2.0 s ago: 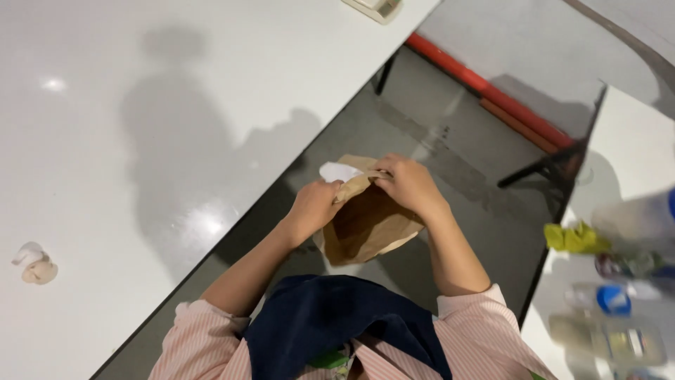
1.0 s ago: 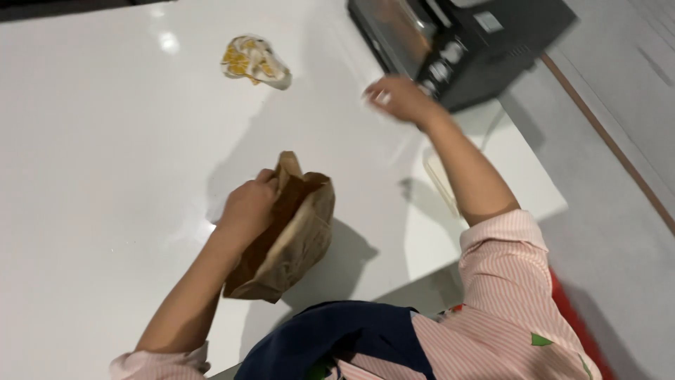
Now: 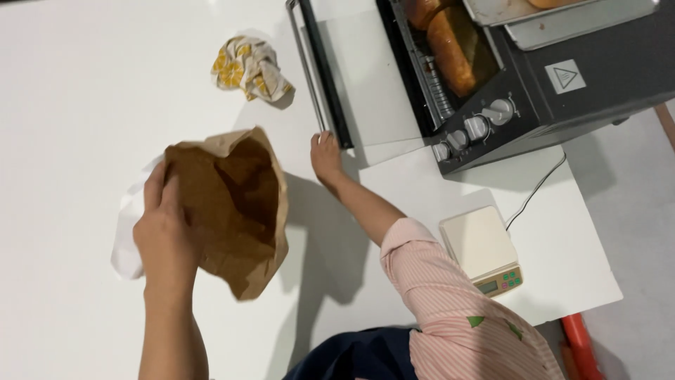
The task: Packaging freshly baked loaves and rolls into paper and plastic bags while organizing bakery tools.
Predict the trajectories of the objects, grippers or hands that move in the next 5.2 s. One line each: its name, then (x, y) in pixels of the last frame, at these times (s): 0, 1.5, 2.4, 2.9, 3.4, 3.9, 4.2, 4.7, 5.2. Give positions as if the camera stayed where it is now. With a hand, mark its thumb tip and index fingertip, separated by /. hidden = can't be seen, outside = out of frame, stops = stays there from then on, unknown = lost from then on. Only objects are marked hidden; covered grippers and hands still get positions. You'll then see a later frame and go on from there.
brown paper bag with receipt: (227, 209) (218, 174) (252, 218) (211, 236) (221, 220) (231, 196) (231, 191) (229, 196) (212, 222)
golden bread loaf: (454, 51) (401, 57) hidden hidden hidden hidden hidden hidden hidden
golden bread loaf: (422, 11) (422, 11) (422, 11) (422, 11) (422, 11) (436, 4) (427, 5) (412, 5) (353, 235)
left hand: (184, 212)/(177, 172) (181, 181)/(168, 148) (311, 266)/(319, 234) (279, 259)/(289, 225) (277, 221)/(282, 187) (290, 214)/(293, 185) (287, 214)/(290, 179) (279, 213)/(279, 184) (259, 242)/(268, 205)
right hand: (320, 146)/(321, 130) (391, 73)/(432, 31) (317, 223)/(314, 226) (254, 249)/(256, 240) (374, 68)/(373, 61) (417, 7)/outside outside (437, 3)/(431, 8) (394, 223)/(368, 217)

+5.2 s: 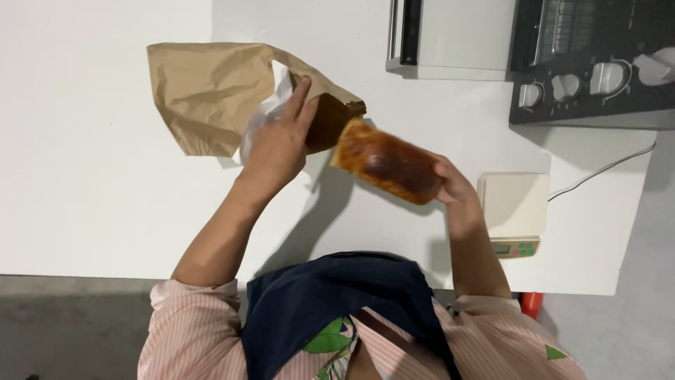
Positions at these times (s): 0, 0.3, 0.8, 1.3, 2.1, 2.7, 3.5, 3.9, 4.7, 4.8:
brown paper bag with receipt: (241, 100) (237, 117) (235, 103) (241, 87) (269, 99) (261, 97) (245, 98) (248, 136) (229, 180) (228, 183)
glass oven door: (451, 37) (451, 37) (451, 37) (451, 37) (451, 37) outside outside stops
golden bread loaf: (388, 161) (356, 153) (360, 105) hidden hidden hidden hidden hidden hidden hidden
left hand: (290, 140)/(311, 99) (283, 164)/(312, 124) (332, 146)/(332, 89) (342, 142)/(357, 93) (257, 72)/(246, 44) (311, 104)/(304, 73) (281, 135)/(279, 139) (262, 178)/(276, 169) (213, 218)/(198, 220) (212, 216)/(190, 226)
right hand: (443, 164)/(411, 147) (385, 158)/(365, 134) (344, 118)/(348, 91) (341, 85)/(324, 80) (390, 82)/(397, 75) outside (296, 89)/(304, 51) (308, 152)/(302, 144) (279, 190)/(282, 177) (274, 197)/(277, 182)

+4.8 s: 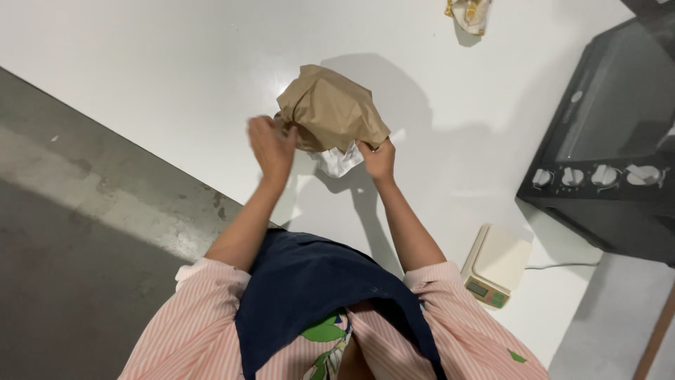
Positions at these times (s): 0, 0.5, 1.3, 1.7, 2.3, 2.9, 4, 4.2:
brown paper bag with receipt: (331, 110) (318, 126) (273, 172) (90, 264) outside outside outside outside
left hand: (298, 129)/(276, 127) (302, 130)/(275, 126) (208, 178)/(231, 164) (6, 312)/(60, 267) outside outside outside outside
right hand: (358, 140)/(364, 131) (342, 192)/(335, 188) (304, 145)/(303, 137) (105, 215)/(115, 206) outside outside outside outside

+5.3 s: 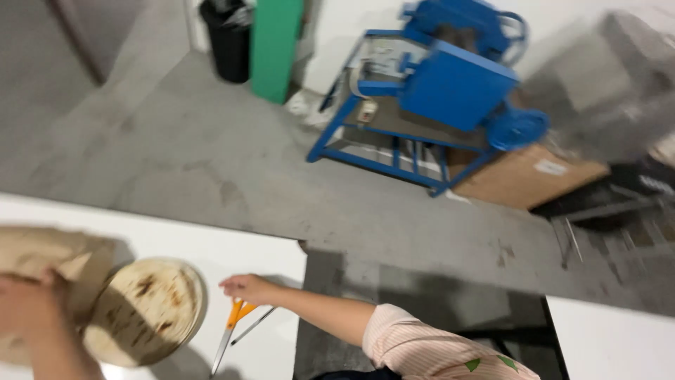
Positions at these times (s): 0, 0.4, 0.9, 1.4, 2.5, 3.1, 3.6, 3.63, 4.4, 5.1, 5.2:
left hand: (52, 269)/(6, 283) (402, 342)/(398, 314) outside outside unknown
right hand: (224, 292)/(219, 288) (427, 342)/(416, 331) outside outside unknown

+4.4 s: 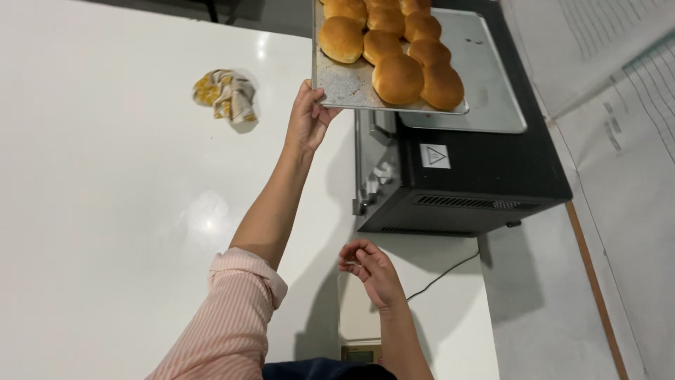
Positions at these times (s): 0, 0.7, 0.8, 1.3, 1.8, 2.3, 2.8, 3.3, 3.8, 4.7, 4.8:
metal tray of bread rolls: (388, 47) (150, 92) (154, 74) outside outside outside outside outside outside outside outside
left hand: (321, 87)/(319, 86) (136, 165)/(142, 159) (140, 152)/(144, 147) outside/(1, 181) outside outside outside outside outside outside outside
right hand: (358, 251)/(350, 250) (320, 141)/(304, 140) (326, 125)/(313, 126) (202, 124)/(200, 124) outside outside outside outside outside outside outside

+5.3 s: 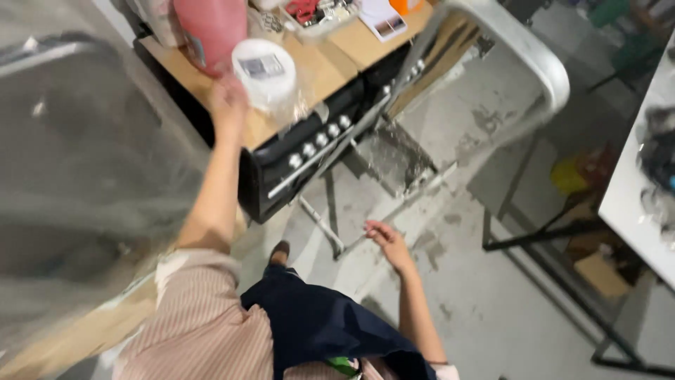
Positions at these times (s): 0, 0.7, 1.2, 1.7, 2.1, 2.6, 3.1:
left hand: (241, 99)/(238, 87) outside outside outside outside outside unknown
right hand: (375, 235)/(370, 226) (389, 169)/(382, 169) (384, 171)/(379, 172) (388, 183)/(382, 184) (381, 177)/(376, 178) (369, 165)/(365, 166) (368, 161)/(364, 163)

